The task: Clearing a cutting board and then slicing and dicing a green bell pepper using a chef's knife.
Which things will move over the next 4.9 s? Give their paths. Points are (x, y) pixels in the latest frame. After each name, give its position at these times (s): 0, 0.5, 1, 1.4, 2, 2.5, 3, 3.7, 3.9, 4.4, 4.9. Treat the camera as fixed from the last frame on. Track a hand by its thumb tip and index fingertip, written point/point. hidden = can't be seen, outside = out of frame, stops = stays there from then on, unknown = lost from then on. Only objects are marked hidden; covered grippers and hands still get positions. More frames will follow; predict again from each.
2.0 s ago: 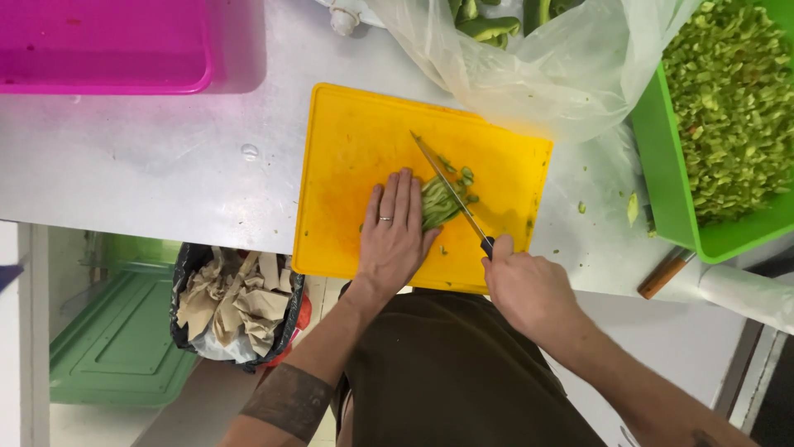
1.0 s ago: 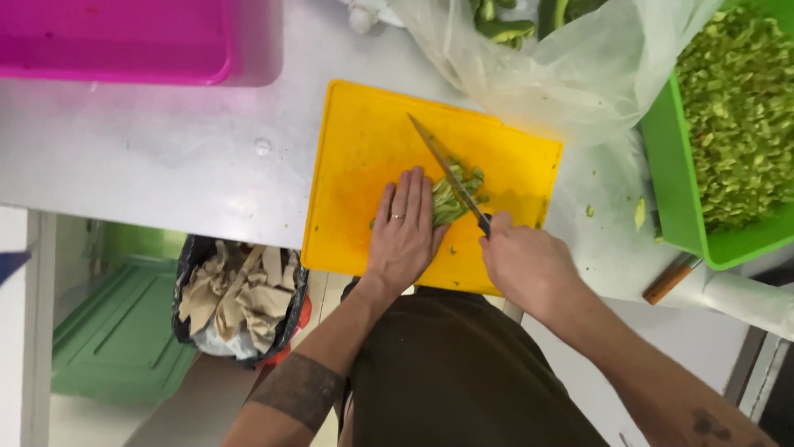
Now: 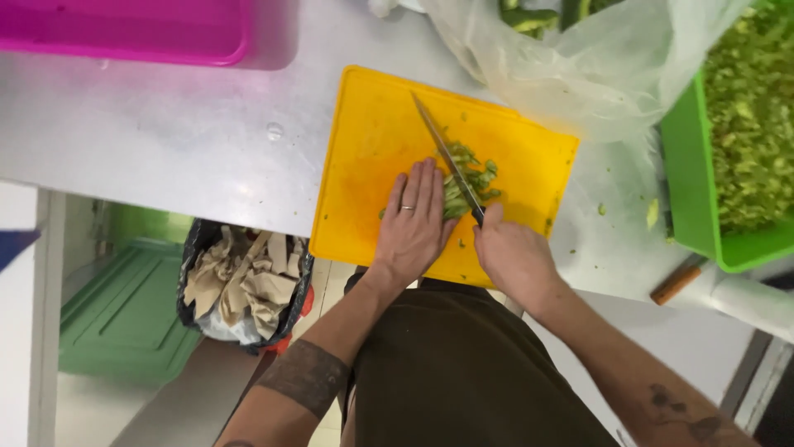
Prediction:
black-handled chef's knife: (458, 174) (465, 203) (465, 198) (449, 192) (452, 198) (447, 188) (447, 200) (442, 200) (434, 185) (439, 203) (439, 212)
cut green bell pepper pieces: (457, 192) (453, 192) (455, 192) (456, 195) (443, 202) stops
left hand: (458, 217)/(438, 172) (473, 235)/(436, 171) (478, 257)/(436, 170) (480, 260)/(436, 170) (454, 243)/(415, 174) (444, 229)/(418, 176) (441, 228)/(417, 176) (441, 229)/(415, 177) (442, 231)/(413, 177) (435, 231)/(410, 181) (431, 235)/(407, 184)
right hand: (475, 233)/(492, 234) (481, 265)/(504, 263) (478, 259)/(507, 255) (463, 247)/(481, 247) (467, 256)/(490, 259) (462, 245)/(477, 246) (462, 262)/(479, 257) (456, 261)/(473, 256) (449, 246)/(472, 243) (454, 267)/(468, 265) (452, 273)/(474, 277)

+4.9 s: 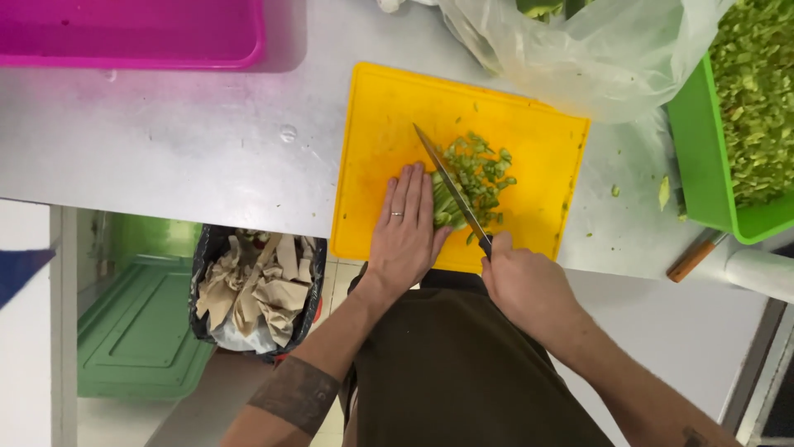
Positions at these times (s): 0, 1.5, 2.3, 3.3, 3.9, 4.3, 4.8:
black-handled chef's knife: (460, 201) (454, 205) (449, 211) (442, 191) (434, 205) (427, 208) (410, 210)
left hand: (455, 224)/(429, 175) (445, 225)/(424, 178) (440, 223)/(419, 180) (455, 224)/(421, 173) (427, 223)/(401, 157) (435, 246)/(412, 152) (425, 247)/(403, 150)
right hand: (479, 261)/(500, 264) (472, 266)/(494, 266) (468, 273)/(489, 273) (469, 246)/(488, 242) (455, 262)/(472, 260) (442, 267)/(461, 265) (420, 267)/(438, 264)

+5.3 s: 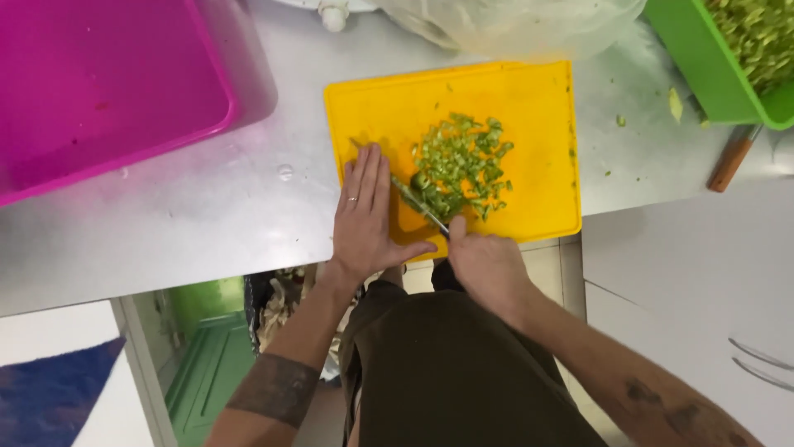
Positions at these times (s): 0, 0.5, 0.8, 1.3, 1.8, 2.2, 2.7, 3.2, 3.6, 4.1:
black-handled chef's knife: (418, 204) (419, 198) (430, 194) (432, 193) (431, 190) (437, 183) (444, 179) (442, 189) (435, 190) (467, 178)
left hand: (443, 252)/(388, 159) (441, 243)/(388, 157) (445, 242)/(392, 153) (448, 237)/(401, 155) (451, 233)/(404, 152) (453, 230)/(408, 149) (451, 225)/(408, 143) (459, 232)/(421, 147) (465, 229)/(419, 146) (466, 216)/(409, 172)
right hand: (446, 252)/(461, 240) (460, 239)/(462, 226) (469, 246)/(482, 226) (481, 236)/(486, 220) (473, 231)/(483, 218) (484, 223)/(489, 213) (482, 218)/(495, 204) (482, 235)/(489, 221) (484, 228)/(484, 213) (506, 222)/(520, 214)

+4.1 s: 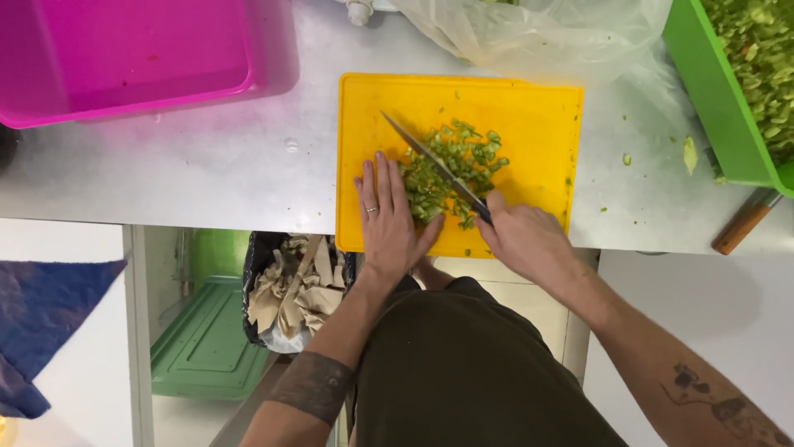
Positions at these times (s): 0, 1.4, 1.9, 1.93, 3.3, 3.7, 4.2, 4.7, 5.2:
black-handled chef's knife: (450, 178) (418, 201) (415, 196) (414, 200) (406, 213) (415, 210) (418, 206) (426, 183) (441, 168)
left hand: (446, 215)/(394, 160) (433, 243)/(379, 167) (433, 239)/(376, 162) (432, 239)/(376, 162) (426, 244)/(373, 174) (429, 249)/(376, 176) (436, 245)/(382, 170) (437, 234)/(389, 155) (442, 223)/(393, 146)
right hand: (478, 227)/(496, 223) (458, 235)/(469, 225) (441, 230)/(463, 224) (441, 231)/(464, 225) (437, 241)/(456, 234) (442, 234)/(461, 223) (452, 225)/(468, 211) (465, 204)/(480, 194) (478, 190)/(491, 169)

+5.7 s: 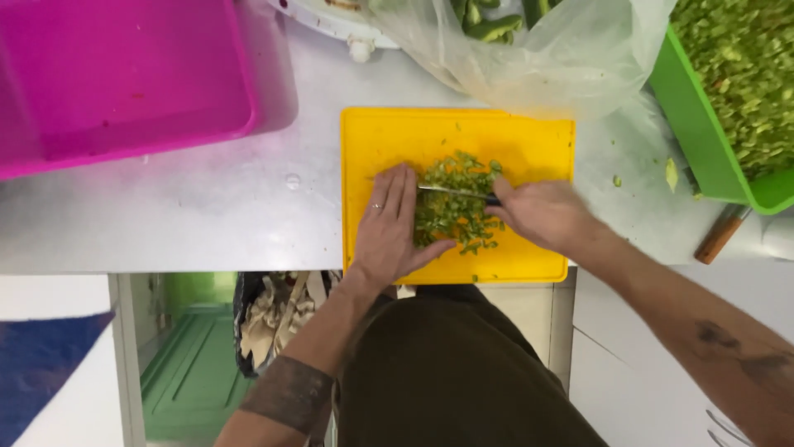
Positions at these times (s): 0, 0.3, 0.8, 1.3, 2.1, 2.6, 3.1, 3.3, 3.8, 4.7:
black-handled chef's knife: (455, 191) (458, 182) (465, 164) (485, 180) (470, 193) (458, 201) (446, 210) (438, 210) (467, 189) (494, 206)
cut green bell pepper pieces: (454, 202) (454, 202) (454, 202) (454, 202) (454, 202) (454, 202) (454, 202) (454, 202) (454, 202) (472, 216)
left hand: (461, 242)/(415, 169) (467, 231)/(414, 164) (477, 216)/(421, 154) (494, 222)/(444, 152) (473, 207)/(447, 152) (448, 197)/(443, 152) (437, 200)/(440, 157) (434, 203)/(439, 161) (397, 199)/(386, 162) (484, 247)/(484, 179)
right hand: (492, 215)/(507, 193) (494, 202)/(508, 187) (507, 179)/(522, 162) (523, 204)/(536, 196) (502, 236)/(516, 221) (484, 244)/(502, 240) (458, 253)/(479, 252) (447, 255)/(464, 256) (478, 245)/(500, 249) (511, 243)/(511, 265)

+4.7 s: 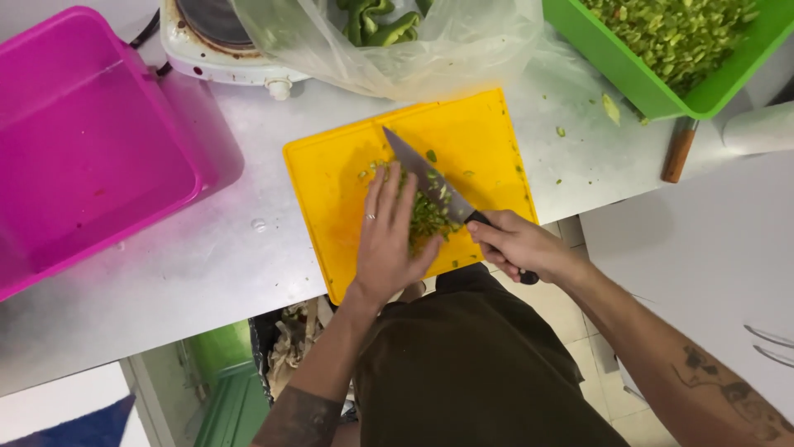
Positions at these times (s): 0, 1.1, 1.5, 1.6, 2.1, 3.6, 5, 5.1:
black-handled chef's knife: (443, 195) (460, 221) (444, 215) (449, 217) (465, 213) (507, 189) (777, 23) (750, 39)
yellow cutting board: (412, 196) (412, 196) (412, 196) (412, 196) (412, 196) (420, 194) (573, 83) (582, 65)
cut green bell pepper pieces: (424, 211) (411, 199) (411, 199) (411, 199) (411, 199) (421, 209) (696, 43) (721, 9)
left hand: (444, 236)/(418, 174) (426, 233)/(362, 172) (496, 288)/(480, 206) (491, 285)/(479, 204) (460, 257)/(444, 181) (371, 254)/(318, 239) (544, 134)/(518, 97) (574, 103)/(548, 67)
right hand: (468, 225)/(477, 245) (503, 260)/(516, 255) (487, 257)/(496, 246) (489, 255)/(497, 247) (510, 249)/(517, 240) (515, 229)/(531, 221) outside/(782, 97) outside/(775, 118)

